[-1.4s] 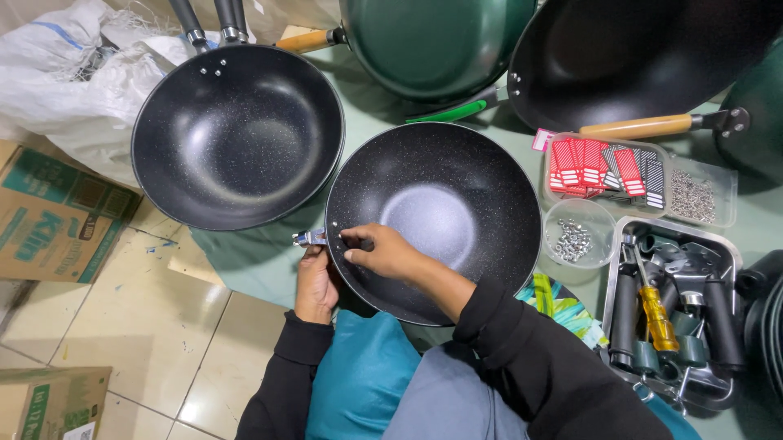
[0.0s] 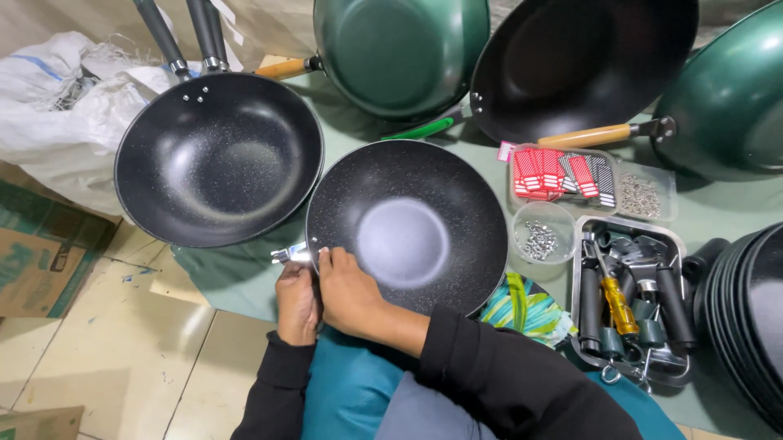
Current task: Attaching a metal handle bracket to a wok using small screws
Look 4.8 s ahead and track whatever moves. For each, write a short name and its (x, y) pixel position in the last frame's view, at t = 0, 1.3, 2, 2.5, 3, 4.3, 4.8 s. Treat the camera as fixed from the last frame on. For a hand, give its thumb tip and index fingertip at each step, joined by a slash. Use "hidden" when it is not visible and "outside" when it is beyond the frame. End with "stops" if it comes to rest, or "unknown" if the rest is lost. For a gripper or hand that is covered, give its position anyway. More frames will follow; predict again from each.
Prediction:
green wok with black speckled interior: (407, 230) (499, 222) (485, 227) stops
chrome handle bracket: (290, 254) (603, 150) (596, 196) (597, 203) stops
left hand: (313, 262)/(306, 268) (575, 152)/(568, 148) (569, 193)/(566, 192) (574, 196)/(570, 197) stops
right hand: (337, 297)/(328, 250) (564, 212)/(559, 185) (569, 221)/(556, 213) (573, 227)/(562, 222) stops

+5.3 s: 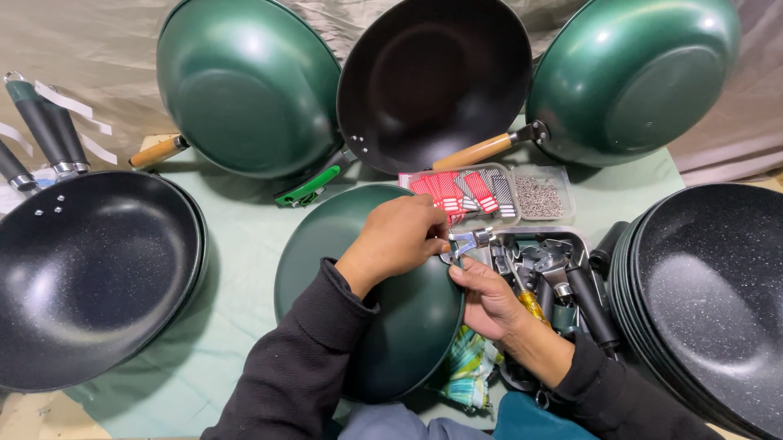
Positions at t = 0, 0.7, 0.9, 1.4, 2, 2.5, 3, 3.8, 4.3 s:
green wok with black speckled interior: (369, 293) (369, 293) (369, 294) (369, 294) (369, 295) (360, 302) (324, 307) (263, 322) (278, 316)
chrome handle bracket: (467, 242) (465, 243) (466, 244) (466, 242) (465, 244) (456, 248) (394, 257) (176, 372) (178, 392)
left hand: (444, 246)/(437, 241) (441, 245)/(436, 242) (442, 244)/(436, 242) (443, 246)/(435, 241) (441, 244)/(435, 241) (433, 246)/(429, 247) (376, 255)/(368, 254) (202, 361)/(190, 354) (216, 376)/(214, 384)
right hand: (450, 268)/(438, 262) (449, 269)/(435, 263) (449, 269)/(436, 264) (447, 266)/(435, 263) (448, 270)/(438, 267) (442, 273)/(430, 269) (391, 273)/(386, 271) (213, 386)/(223, 371) (220, 396)/(223, 385)

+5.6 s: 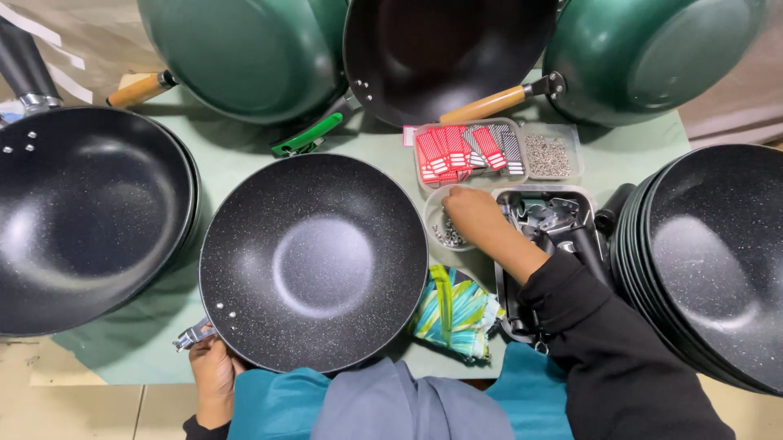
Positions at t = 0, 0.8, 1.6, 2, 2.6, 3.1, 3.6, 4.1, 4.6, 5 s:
chrome handle bracket: (194, 334) (198, 333) (209, 328) (205, 333) (205, 333) (206, 320) stops
small silver screw: hidden hidden (415, 197) (232, 311) (193, 353) (238, 305) (247, 305) (242, 313) stops
left hand: (232, 326)/(221, 316) (235, 328)/(224, 319) (242, 322)/(234, 322) (219, 349)/(229, 349) (213, 353)/(227, 353) (231, 323)/(230, 325) (238, 335)/(227, 315) (237, 326)/(226, 314) (235, 317)/(227, 314) (232, 323)/(230, 319)
right hand: (457, 212)/(457, 211) (460, 225)/(453, 223) (417, 203)/(417, 198) (235, 314)/(233, 309) (196, 356)/(193, 351) (245, 305)/(242, 298) (249, 307)/(247, 300) (244, 314)/(240, 308) stops

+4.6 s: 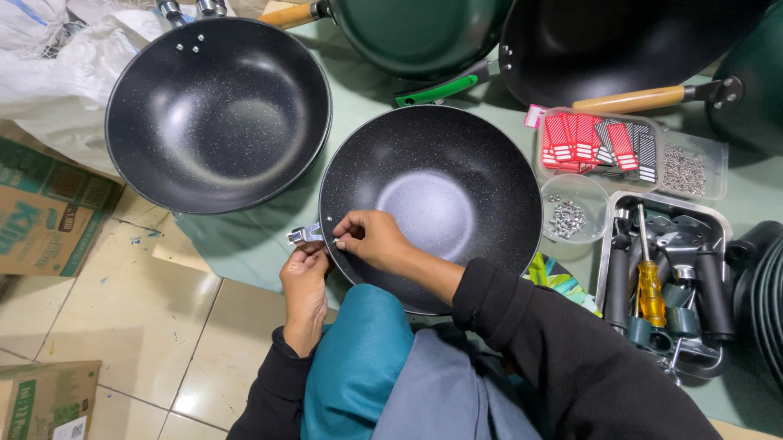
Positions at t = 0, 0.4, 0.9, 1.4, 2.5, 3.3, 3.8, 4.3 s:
right hand: (338, 245)/(337, 235) (337, 241)/(336, 237) (338, 244)/(338, 239) (343, 276)/(339, 240) stops

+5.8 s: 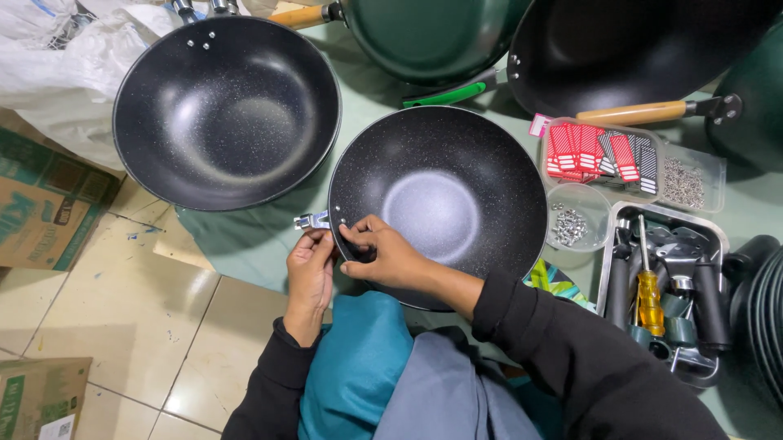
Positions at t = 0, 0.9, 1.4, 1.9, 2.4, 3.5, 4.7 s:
green wok with black speckled interior: (438, 208) (437, 194) (439, 195) (438, 196) (438, 196) (438, 196) (468, 152)
chrome handle bracket: (312, 220) (313, 202) (314, 199) (314, 199) (314, 199) (314, 199) (384, 100)
left hand: (329, 232)/(326, 230) (334, 213)/(331, 211) (335, 214)/(331, 210) (333, 211)/(330, 210) (336, 214)/(330, 211) (331, 212)/(331, 211) (407, 135)/(398, 134)
right hand: (345, 266)/(341, 228) (344, 247)/(340, 211) (345, 246)/(349, 205) (345, 245)/(345, 207) (345, 245)/(343, 207) (344, 243)/(343, 206) (421, 198)/(404, 145)

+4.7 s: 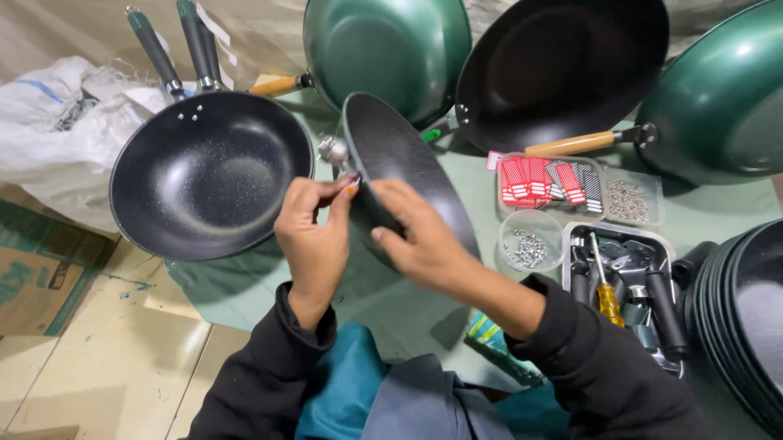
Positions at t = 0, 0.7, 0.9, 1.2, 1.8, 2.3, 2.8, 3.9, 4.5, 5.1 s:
green wok with black speckled interior: (410, 189) (468, 200) (468, 205) (456, 228) (457, 228) (457, 228) (457, 228) (450, 233) (452, 232) (445, 235)
chrome handle bracket: (335, 154) (569, 118) (574, 140) (565, 187) (564, 192) (564, 192) (563, 192) (569, 195) (563, 195) (557, 194)
left hand: (357, 180)/(349, 180) (544, 143)/(539, 139) (547, 165)/(544, 159) (539, 202)/(537, 197) (541, 206)/(536, 198) (540, 207)/(537, 199) (540, 208)/(534, 201) (542, 211)/(538, 207) (540, 203)/(535, 201) (534, 182)/(546, 178)
right hand: (375, 231)/(356, 188) (544, 183)/(536, 154) (546, 205)/(540, 179) (548, 224)/(533, 206) (541, 220)/(530, 211) (540, 220)/(530, 211) (539, 222)/(528, 210) (534, 224)/(525, 221) stops

